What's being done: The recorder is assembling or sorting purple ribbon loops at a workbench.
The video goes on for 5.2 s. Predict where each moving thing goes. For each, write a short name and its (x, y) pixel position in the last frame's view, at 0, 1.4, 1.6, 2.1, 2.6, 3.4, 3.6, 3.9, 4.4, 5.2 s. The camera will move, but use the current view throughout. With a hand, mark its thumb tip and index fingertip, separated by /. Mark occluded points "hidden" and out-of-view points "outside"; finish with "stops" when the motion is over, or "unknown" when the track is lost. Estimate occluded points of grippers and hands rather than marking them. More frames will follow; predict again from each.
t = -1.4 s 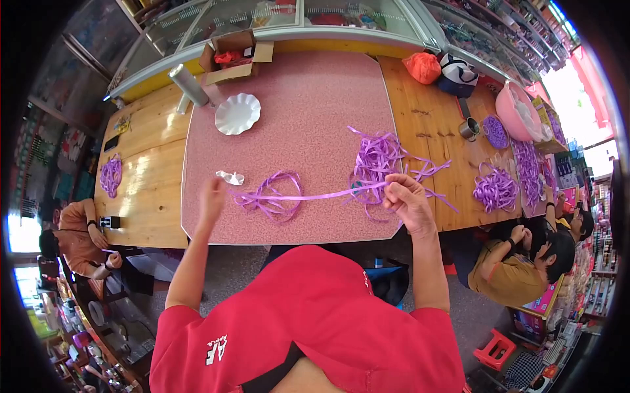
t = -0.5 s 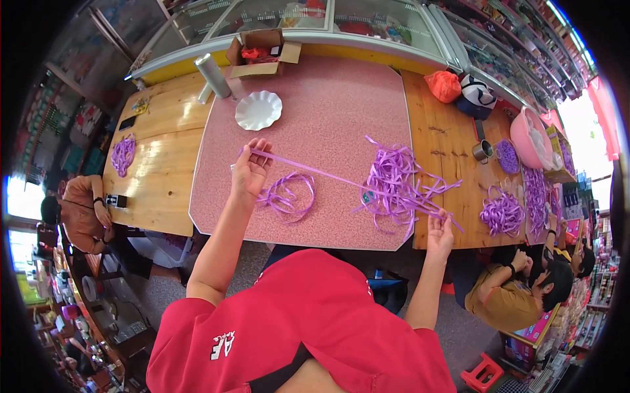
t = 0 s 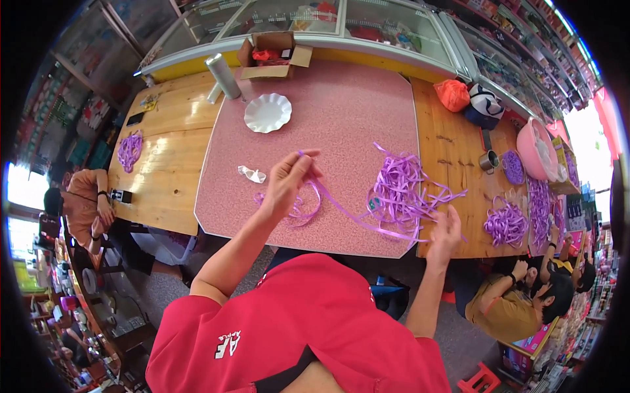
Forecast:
purple satin ribbon: (346, 213) (359, 199) (357, 200) (356, 203) stops
left hand: (304, 157)/(317, 152) (349, 194)/(351, 194) (348, 196)/(350, 198) (349, 203)/(349, 205) (349, 207)/(350, 206) (349, 210)/(350, 202) (349, 204)/(350, 198) (356, 210)/(356, 202) (358, 210)/(360, 205) (357, 198)/(353, 198)
right hand: (443, 216)/(446, 209) (371, 199)/(365, 192) (370, 200)/(364, 191) (371, 201)/(363, 197) (367, 205)/(362, 199) (360, 207)/(360, 202) (361, 207)/(363, 199) (362, 212)/(366, 202) (366, 213)/(370, 208) (363, 202)/(364, 195)

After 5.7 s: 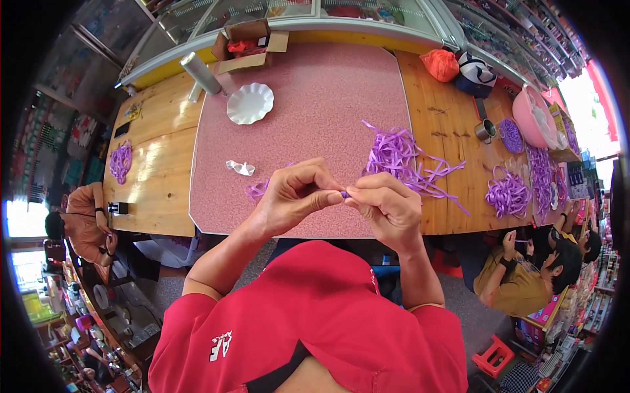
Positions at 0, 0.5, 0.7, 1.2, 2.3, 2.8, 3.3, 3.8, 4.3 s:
purple satin ribbon: (345, 195) (347, 184) (340, 184) (294, 186) (292, 184) hidden hidden hidden hidden
purple satin ribbon: hidden hidden hidden hidden (385, 179) (357, 180) (331, 196) (336, 189) (338, 193)
left hand: (339, 200)/(336, 197) (342, 185)/(339, 185) (324, 177)/(324, 173) (284, 173)/(283, 170) (366, 198)/(367, 190) (332, 190)/(334, 195) (330, 179)/(330, 186) (332, 181)/(335, 171) (332, 188)/(330, 182)
right hand: (349, 201)/(353, 193) (349, 192)/(353, 181) (360, 187)/(359, 172) (371, 188)/(374, 186) (406, 160)/(397, 157) (409, 167)/(403, 165) (334, 188)/(334, 177) (341, 178)/(341, 177) (340, 184)/(342, 179)

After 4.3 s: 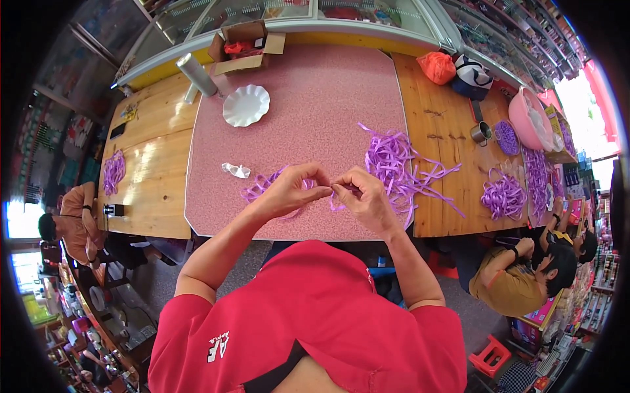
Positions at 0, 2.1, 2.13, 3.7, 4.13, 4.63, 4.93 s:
purple satin ribbon: (334, 196) (333, 176) (334, 175) (333, 176) (336, 178) (336, 175) (330, 178)
left hand: (329, 192)/(326, 186) (323, 181)/(321, 176) (323, 179)/(322, 175) (329, 176)/(326, 175) (332, 178)/(327, 174) (331, 180)/(326, 173) (326, 177)/(323, 174)
right hand: (336, 188)/(338, 183) (334, 171)/(331, 179) (336, 171)/(333, 177) (339, 176)/(338, 175) (344, 177)/(339, 179) (343, 174)/(339, 177) (336, 182)/(333, 177)

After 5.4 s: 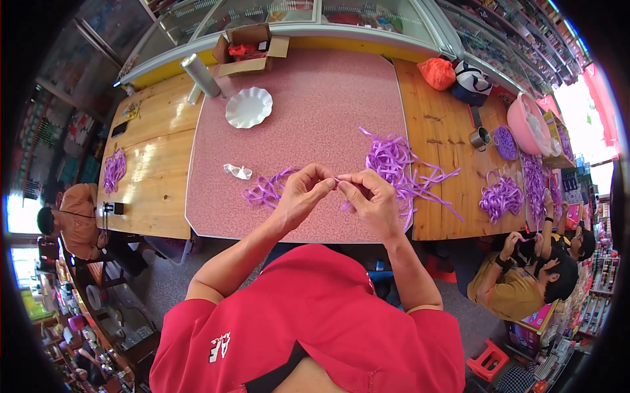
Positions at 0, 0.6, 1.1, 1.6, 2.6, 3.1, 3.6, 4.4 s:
purple satin ribbon: (339, 183) (342, 192) (343, 197) (359, 197) (369, 212) (355, 208) (337, 212) (332, 200)
left hand: (331, 181)/(331, 181) (336, 184)/(337, 185) (338, 184)/(340, 188) (342, 183)/(345, 190) (363, 207)/(359, 201) (346, 206)/(343, 201) (329, 208)/(327, 202) (316, 191)/(319, 182)
right hand: (345, 185)/(343, 178) (347, 195)/(345, 187) (351, 195)/(349, 188) (356, 196)/(357, 190) (374, 203)/(375, 203) (359, 205)/(356, 202) (342, 205)/(340, 204) (334, 195)/(334, 195)

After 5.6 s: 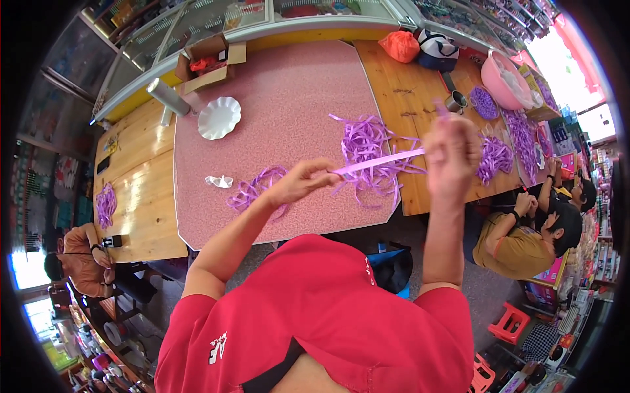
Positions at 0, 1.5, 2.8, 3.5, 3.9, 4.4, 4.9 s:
purple satin ribbon: (379, 161) (288, 187) (287, 192) (289, 181) (300, 189) (288, 179) (288, 179)
left hand: (336, 181)/(340, 181) (271, 182)/(274, 187) (274, 183)/(279, 177) (266, 183)/(270, 184) (285, 189)/(283, 182) (277, 177)/(284, 181) (282, 173)/(284, 177)
right hand: (448, 127)/(436, 127) (280, 187)/(279, 181) (286, 182)/(291, 182) (294, 178)/(295, 178) (292, 173)/(294, 180) (292, 173)/(291, 176) (291, 181)/(290, 176)

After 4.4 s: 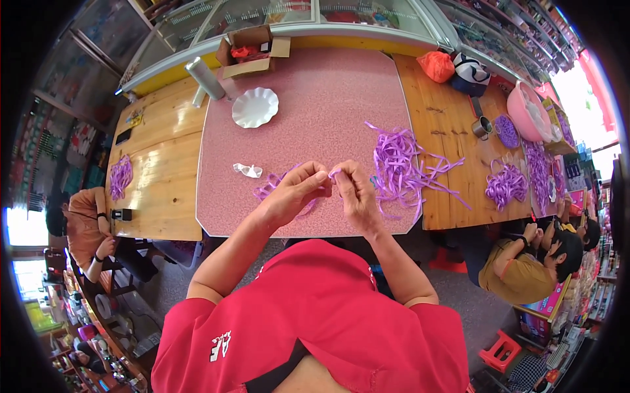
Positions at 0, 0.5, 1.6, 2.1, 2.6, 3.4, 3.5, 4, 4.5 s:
purple satin ribbon: (333, 176) (331, 176) (342, 183) (348, 179) (347, 178) (349, 185) (351, 185) (358, 185) (359, 192)
left hand: (323, 172)/(327, 177) (327, 169)/(326, 174) (339, 177)/(340, 173) (339, 180)/(344, 171) (335, 177)/(338, 176) (345, 181)/(344, 180) (344, 181)/(344, 179) (346, 178)/(350, 179) (351, 192)/(355, 175)
right hand: (338, 170)/(336, 174) (333, 178)/(333, 173) (346, 179)/(344, 185) (357, 169)/(351, 172) (355, 177)/(348, 175) (351, 181)/(350, 174) (352, 181)/(351, 175) (356, 180)/(356, 173) (358, 180)/(362, 180)

